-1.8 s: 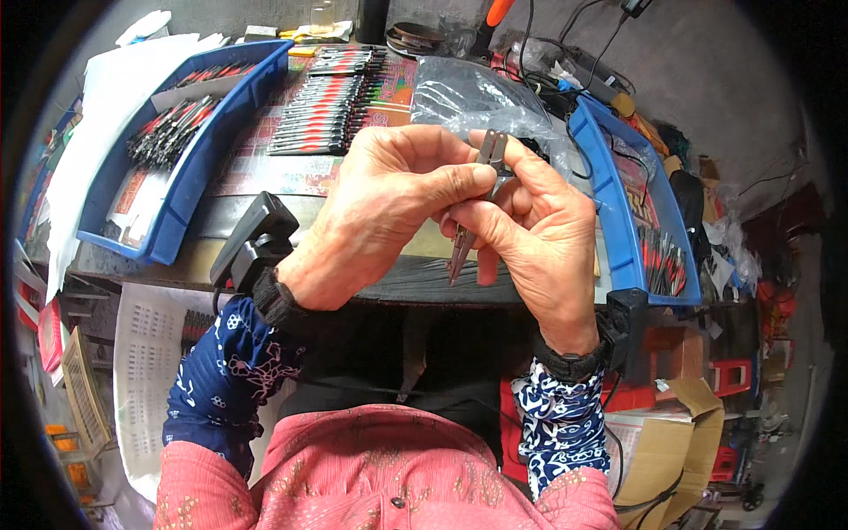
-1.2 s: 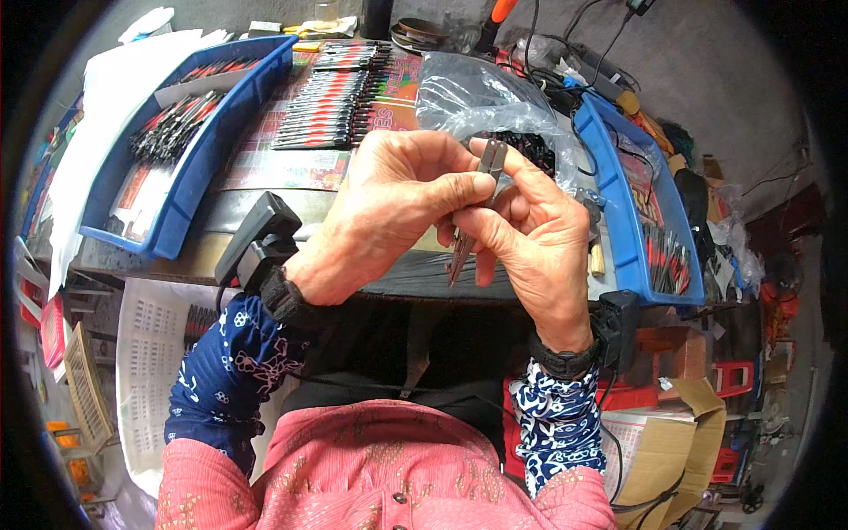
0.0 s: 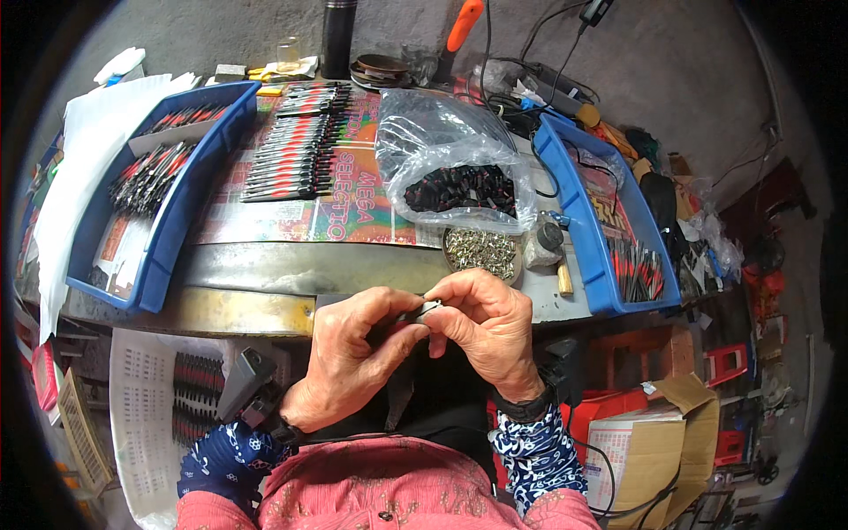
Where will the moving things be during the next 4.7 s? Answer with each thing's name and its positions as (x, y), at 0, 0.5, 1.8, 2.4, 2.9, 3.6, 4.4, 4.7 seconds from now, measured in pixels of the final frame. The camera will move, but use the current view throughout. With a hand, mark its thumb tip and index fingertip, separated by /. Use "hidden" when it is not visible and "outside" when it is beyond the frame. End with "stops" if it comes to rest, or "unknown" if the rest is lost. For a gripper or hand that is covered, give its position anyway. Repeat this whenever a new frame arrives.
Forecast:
pair of red and black metal-tipped strips: (401, 319) (386, 317) (385, 353) (387, 376) (392, 381) (393, 390) (383, 398) (381, 400)
small black plastic end piece: hidden hidden (460, 314) (445, 354) (432, 364) (425, 377) (412, 389) (408, 392)
left hand: (419, 329)/(413, 311) (395, 326)/(395, 307) (396, 363)/(396, 344) (398, 388)/(400, 367) (396, 388)/(402, 369) (396, 397)/(401, 380) (393, 406)/(396, 388) (391, 408)/(393, 392)
right hand: (427, 313)/(428, 296) (509, 205)/(511, 199) (467, 312)/(465, 296) (454, 352)/(453, 339) (443, 351)/(444, 353) (434, 360)/(434, 362) (413, 399)/(407, 380) (410, 396)/(407, 380)

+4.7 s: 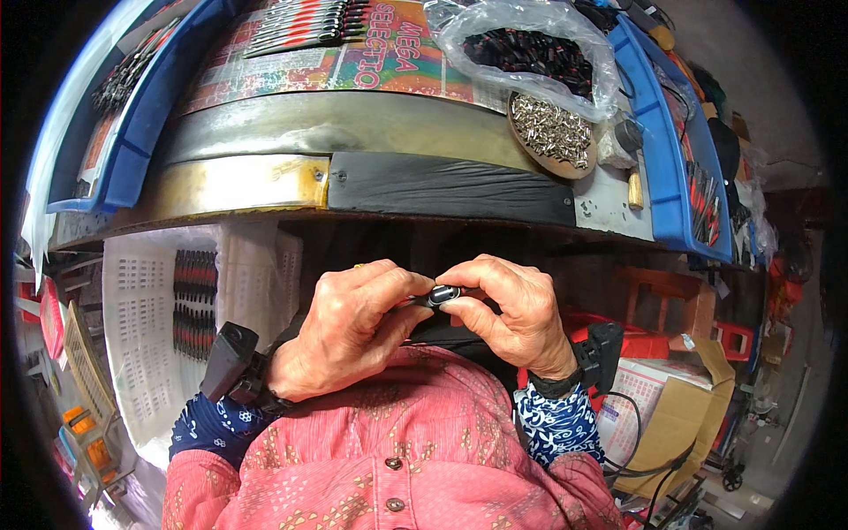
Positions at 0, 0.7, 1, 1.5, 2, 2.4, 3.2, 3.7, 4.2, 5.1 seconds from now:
pair of red and black metal-tipped strips: (408, 302) (405, 320) (406, 322) (406, 312) (411, 308) (420, 291) (393, 252) (400, 257) (411, 272) (415, 283)
small black plastic end piece: (445, 293) (439, 314) (436, 318) (437, 307) (437, 305) (453, 288) (436, 245) (443, 250) (447, 267) (445, 277)
tiny silver pin: hidden hidden hidden hidden hidden hidden hidden (538, 169) (465, 263) (452, 267)
left hand: (420, 313)/(426, 291) (416, 329)/(420, 306) (414, 331)/(419, 308) (417, 321)/(421, 297) (418, 316)/(423, 294) (432, 298)/(440, 275) (410, 263)/(413, 234) (419, 269)/(418, 241) (425, 288)/(425, 261) (429, 295)/(429, 267)
right hand: (447, 298)/(445, 277) (446, 317)/(441, 296) (443, 321)/(436, 302) (444, 314)/(439, 294) (444, 308)/(438, 288) (455, 297)/(452, 267) (540, 182)/(553, 155) (549, 169)/(555, 165) (466, 259)/(479, 251) (456, 269)/(462, 259)

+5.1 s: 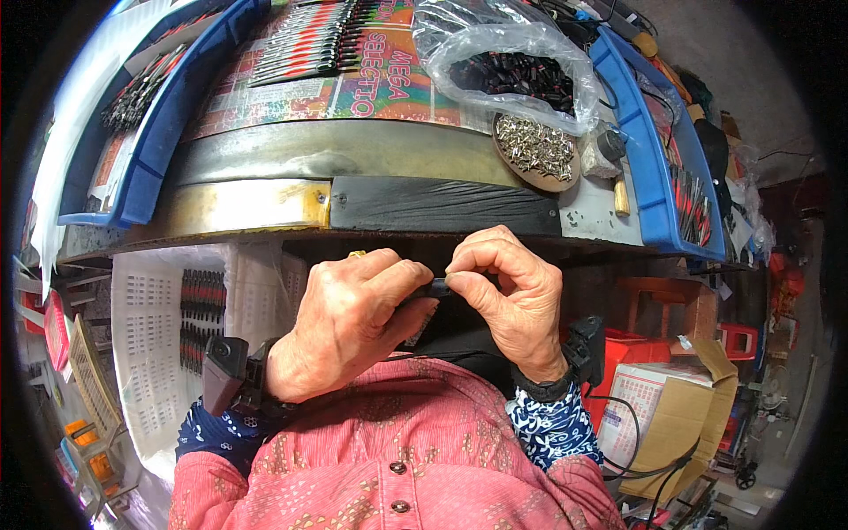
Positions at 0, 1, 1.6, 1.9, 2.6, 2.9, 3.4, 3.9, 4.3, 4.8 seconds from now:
pair of red and black metal-tipped strips: (411, 294) hidden hidden hidden hidden hidden (370, 231) (360, 214) stops
small black plastic end piece: (439, 288) (436, 278) (439, 269) (439, 268) (440, 259) (444, 255) (398, 222) (390, 208) (397, 204) (397, 201)
left hand: (425, 305)/(423, 279) (421, 289)/(429, 269) (412, 285)/(425, 265) (410, 286)/(425, 259) (413, 281)/(427, 260) (413, 272)/(424, 252) (381, 234)/(384, 217) (369, 216)/(369, 201) (394, 212)/(384, 201) (395, 213)/(382, 198)
right hand: (449, 281)/(454, 271) (438, 276)/(427, 275) (436, 264)/(425, 277) (425, 269)/(418, 272) (429, 261)/(424, 269) (438, 251)/(432, 253) (461, 196)/(460, 213) (459, 191)/(459, 213) (453, 182)/(456, 202) (449, 178)/(453, 201)

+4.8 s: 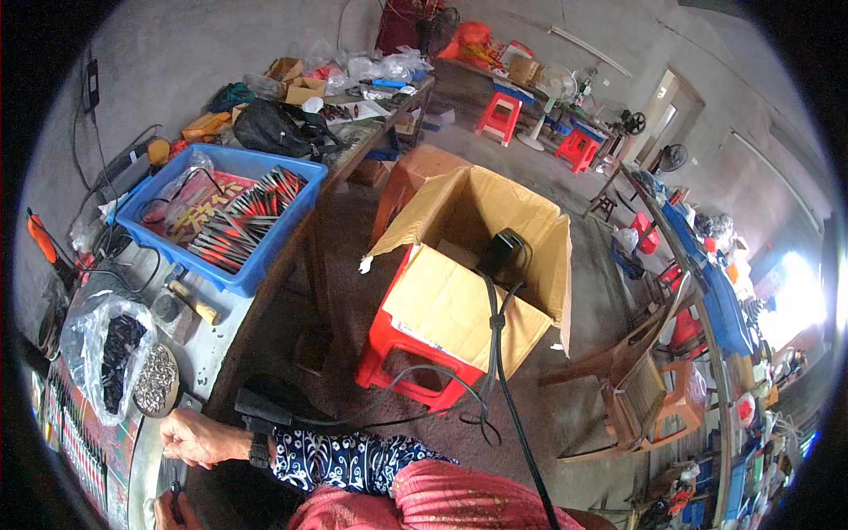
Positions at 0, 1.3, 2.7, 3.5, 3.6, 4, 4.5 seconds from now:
pair of red and black metal-tipped strips: (176, 509) (191, 501) (191, 501) (190, 498) (192, 500) (197, 503) (205, 507)
small black plastic end piece: (176, 486) (189, 483) (189, 482) (188, 480) (188, 482) (194, 485) (201, 491)
tiny silver pin: hidden hidden (187, 386) (186, 385) (183, 394) (194, 481) (200, 492)
left hand: (181, 493)/(174, 492) (197, 498)/(183, 494) (197, 497)/(184, 493) (197, 494)/(183, 492) (197, 496)/(184, 493) (205, 499)/(190, 498) (212, 504)/(198, 504)
right hand: (167, 451)/(182, 454) (180, 390)/(179, 384) (192, 381)/(184, 379) (187, 381)/(186, 378) (184, 389)/(182, 386) (196, 476)/(189, 470) (205, 489)/(195, 484)

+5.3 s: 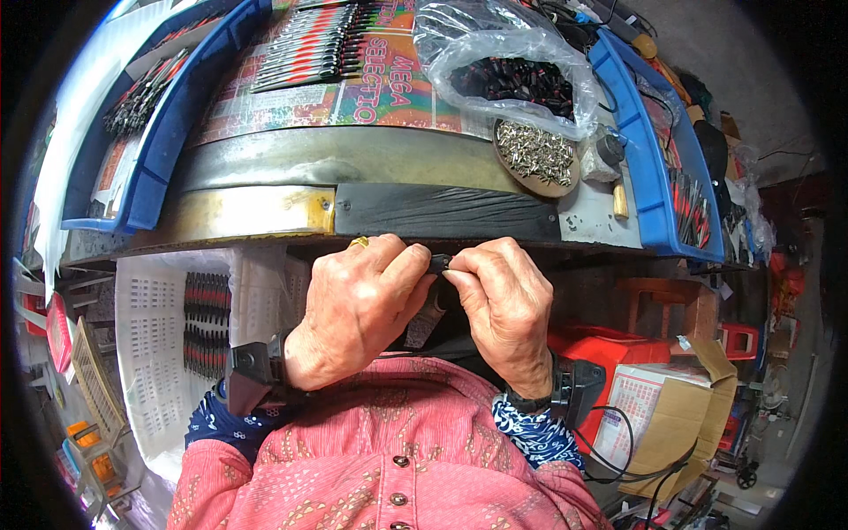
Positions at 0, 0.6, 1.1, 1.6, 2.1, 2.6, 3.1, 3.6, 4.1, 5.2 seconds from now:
small black plastic end piece: (440, 262) (443, 258) (444, 254) (450, 256) (443, 263) (438, 266) (442, 267) (439, 275) (439, 269) (445, 279)
left hand: (419, 278)/(422, 255) (421, 279)/(427, 255) (424, 275)/(423, 259) (421, 274)/(429, 253) (426, 282)/(422, 270) (427, 279)/(424, 269) (421, 283)/(426, 261) (425, 290)/(431, 269) (424, 283)/(432, 263) (429, 296)/(426, 275)
right hand: (454, 270)/(463, 261) (453, 267)/(462, 263) (454, 262)/(462, 262) (446, 264)/(461, 245) (441, 268)/(437, 254) (441, 255)/(443, 255) (447, 256)/(443, 259) (440, 263)/(445, 266) (445, 258)/(443, 260) (466, 275)/(445, 271)

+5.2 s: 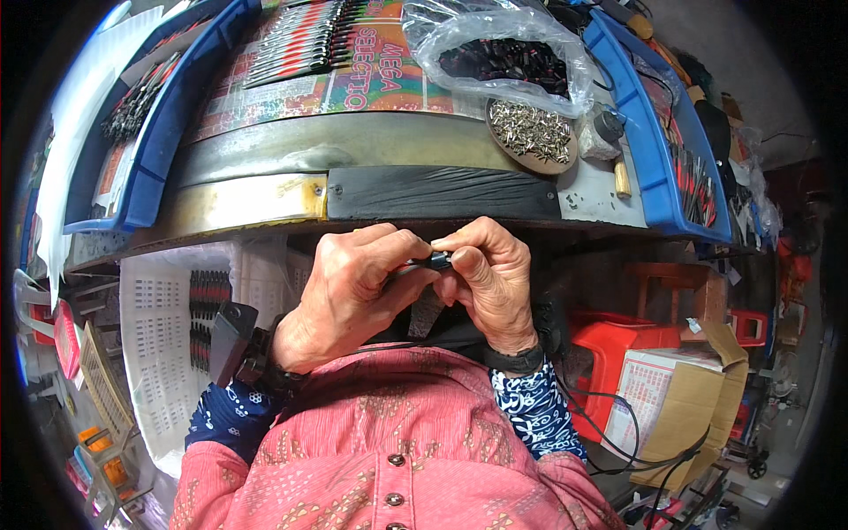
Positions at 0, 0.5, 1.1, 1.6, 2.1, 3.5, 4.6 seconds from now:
pair of red and black metal-tipped strips: (407, 269) (407, 268) (420, 252) hidden hidden (314, 7) (318, 4)
small black plastic end piece: (440, 260) (428, 258) (438, 247) (436, 249) (444, 233) (334, 7) (338, 4)
left hand: (425, 278)/(421, 257) (417, 278)/(412, 260) (421, 266)/(415, 251) (427, 268)/(421, 252) (429, 254)/(432, 230) (312, 13)/(318, 5) (321, 8)/(331, 1)
right hand: (461, 255)/(441, 253) (433, 246)/(434, 250) (446, 243)/(441, 241) (440, 236)/(442, 238) (449, 217)/(450, 222) (426, 159)/(428, 164) (425, 168)/(428, 168)

